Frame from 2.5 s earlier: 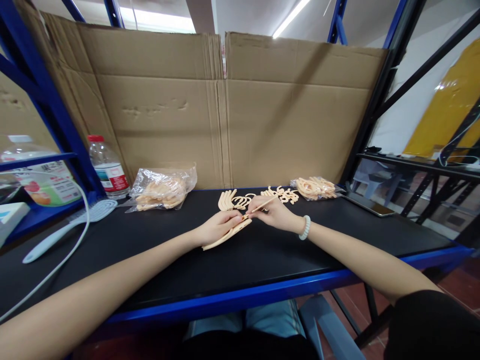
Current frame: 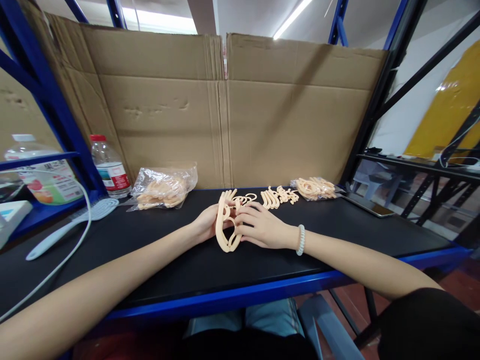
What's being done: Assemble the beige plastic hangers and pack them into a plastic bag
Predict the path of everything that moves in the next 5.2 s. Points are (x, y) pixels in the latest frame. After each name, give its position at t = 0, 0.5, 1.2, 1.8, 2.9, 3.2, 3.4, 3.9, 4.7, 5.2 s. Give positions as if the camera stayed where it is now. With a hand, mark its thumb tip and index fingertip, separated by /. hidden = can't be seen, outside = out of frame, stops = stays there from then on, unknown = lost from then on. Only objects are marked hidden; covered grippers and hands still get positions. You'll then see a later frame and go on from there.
beige curved hanger arm: (220, 222) (226, 212) (225, 211) (225, 212) (230, 216) (231, 218) (234, 222) (233, 224) (223, 236) (222, 236)
beige curved hanger arm: (231, 236) (241, 232) (247, 225) (270, 172) (260, 197) stops
beige hanger hook: (232, 224) (234, 221) (237, 213) (236, 212) (241, 219) (244, 217) (247, 222) (258, 243) (227, 245) (229, 243)
small beige hanger end piece: hidden hidden hidden hidden hidden hidden hidden (258, 212) (266, 231) (253, 216)
left hand: (231, 205)/(238, 205) (238, 206)/(238, 213) (233, 204)/(232, 207) (228, 205)/(230, 210) (240, 207)/(239, 215) (241, 209)/(239, 217) (243, 212)/(242, 219) (242, 212)/(242, 219) (239, 223)/(235, 225) (238, 220)/(233, 222)
right hand: (240, 239)/(237, 235) (247, 231)/(244, 228) (250, 224)/(249, 228) (266, 191)/(257, 192) (248, 224)/(241, 225) (249, 227)/(249, 228) (249, 218)/(247, 215) (249, 204)/(248, 201) (244, 222)/(249, 231) (247, 217)/(257, 226)

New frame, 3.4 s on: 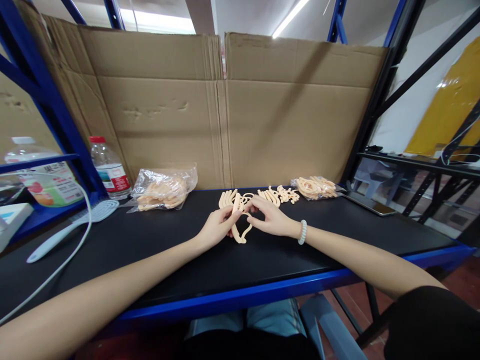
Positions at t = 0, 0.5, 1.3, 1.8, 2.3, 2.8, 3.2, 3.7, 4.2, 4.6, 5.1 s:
beige curved hanger arm: (234, 222) (234, 224) (224, 236) (223, 237) (220, 230) (224, 227) (226, 222) (227, 221) (225, 213) (217, 218) (211, 201)
beige hanger hook: (247, 222) (259, 243) (228, 245) (229, 244) (229, 233) (241, 226) (244, 224) (247, 223) (249, 218) (250, 219) (259, 203)
small beige hanger end piece: hidden (258, 212) (266, 231) (253, 216) (269, 180) (282, 187) hidden hidden hidden hidden hidden
left hand: (243, 213)/(242, 219) (243, 213)/(243, 219) (240, 223)/(235, 225) (239, 220)/(234, 222) (239, 210)/(239, 221) (233, 205)/(232, 211) (227, 204)/(226, 208) (224, 202)/(218, 199) (243, 224)/(244, 225) (244, 226)/(241, 230) (236, 214)/(234, 216)
right hand: (249, 218)/(247, 215) (250, 204)/(248, 202) (245, 222)/(249, 231) (247, 218)/(258, 226) (270, 183)/(262, 182) (294, 188)/(281, 187) (244, 233)/(237, 226) (244, 236)/(249, 231) (243, 229)/(251, 224) (245, 233)/(251, 226) (254, 201)/(254, 208)

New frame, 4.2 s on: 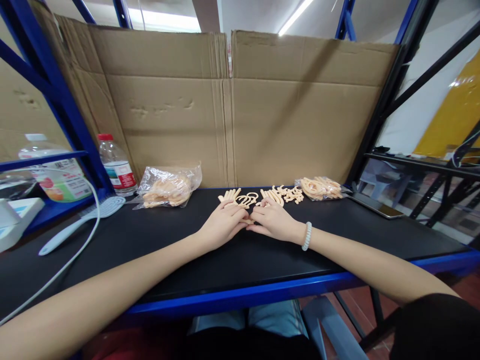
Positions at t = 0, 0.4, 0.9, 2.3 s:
beige curved hanger arm: (229, 211) (221, 216) (215, 199) (220, 197)
beige hanger hook: (253, 217) (254, 218) (263, 202) (242, 193)
left hand: (247, 222)/(247, 223) (248, 224)/(245, 229) (240, 213)/(238, 215) (235, 219)/(238, 204)
right hand: (247, 228)/(254, 223) (248, 231)/(255, 225) (258, 200)/(258, 207) (247, 196)/(244, 199)

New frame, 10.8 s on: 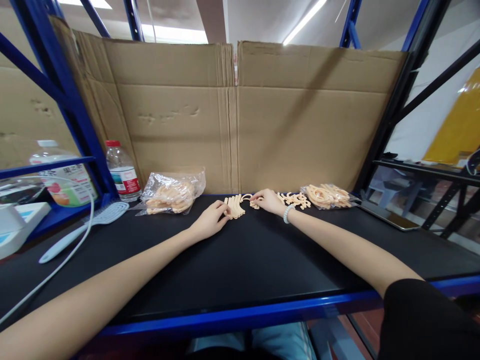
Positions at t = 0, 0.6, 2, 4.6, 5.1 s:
beige curved hanger arm: (226, 206) (226, 207) (238, 207) (231, 207) (230, 207)
beige hanger hook: (253, 200) (264, 191) (261, 215) (244, 209) (244, 209)
left hand: (230, 216)/(231, 216) (226, 219)/(228, 219) (248, 221)/(233, 217) (251, 221)/(246, 219) (252, 222)/(248, 220)
right hand: (253, 202)/(250, 202) (265, 204)/(266, 201) (255, 229)/(256, 227) unknown

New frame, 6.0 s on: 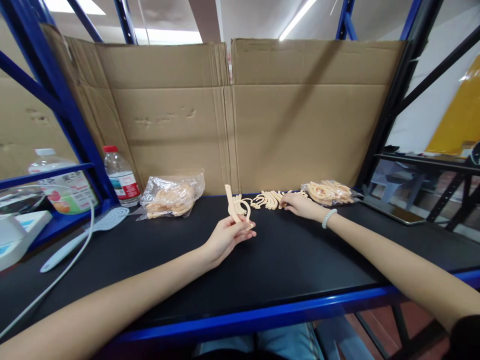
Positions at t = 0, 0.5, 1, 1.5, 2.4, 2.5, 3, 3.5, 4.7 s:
beige curved hanger arm: (233, 207) (235, 208) (234, 206) (234, 208) (238, 216) (238, 216) (239, 211) (233, 217) (240, 230)
beige hanger hook: (246, 209) (247, 209) (251, 207) (250, 212) (249, 225) (249, 225) (252, 213) (256, 206) (258, 218)
beige curved hanger arm: (281, 199) (281, 199) (282, 195) (261, 202) (267, 215) (267, 216) (268, 210) (276, 218) (278, 228)
left hand: (253, 226)/(249, 224) (255, 226)/(250, 225) (255, 224)/(253, 223) (256, 229)/(250, 225) (261, 238)/(254, 235) (261, 238)/(254, 234) (259, 231)/(255, 229) (235, 216)/(232, 212) (233, 230)/(232, 231)
right hand: (287, 208)/(282, 210) (289, 206)/(282, 211) (286, 188)/(287, 186) (270, 218)/(269, 207) (258, 236)/(260, 228) (257, 237)/(260, 230) (256, 233)/(262, 226) (284, 219)/(284, 216) (291, 228)/(293, 226)

